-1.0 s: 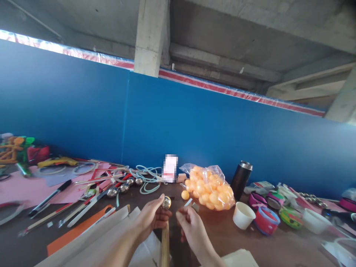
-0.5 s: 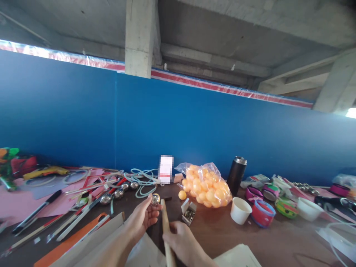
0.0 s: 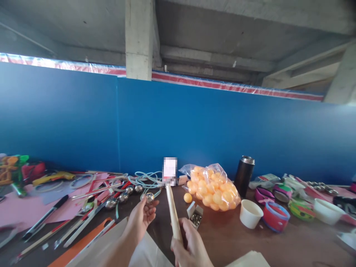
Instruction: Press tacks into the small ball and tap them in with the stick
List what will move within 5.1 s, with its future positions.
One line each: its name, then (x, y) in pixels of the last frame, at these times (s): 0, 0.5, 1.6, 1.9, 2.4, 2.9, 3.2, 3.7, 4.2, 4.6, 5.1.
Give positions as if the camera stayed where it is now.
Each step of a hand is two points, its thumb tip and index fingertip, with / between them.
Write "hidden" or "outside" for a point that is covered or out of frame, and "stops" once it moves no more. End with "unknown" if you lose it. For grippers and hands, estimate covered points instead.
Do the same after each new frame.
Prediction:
small hammer with wooden handle: (175, 221) (168, 224) (167, 225) (166, 226) (166, 225) (167, 223) (168, 222) (168, 223) (167, 226) (169, 223) (168, 223)
right hand: (173, 241)/(172, 234) (174, 249)/(172, 243) (173, 248)/(169, 243) (171, 251)/(169, 244) (172, 251)/(170, 245) (173, 251)/(169, 243) (173, 251)/(170, 244) (172, 251)/(171, 244) (174, 251)/(170, 245) (174, 249)/(172, 244) (173, 252)/(170, 242)

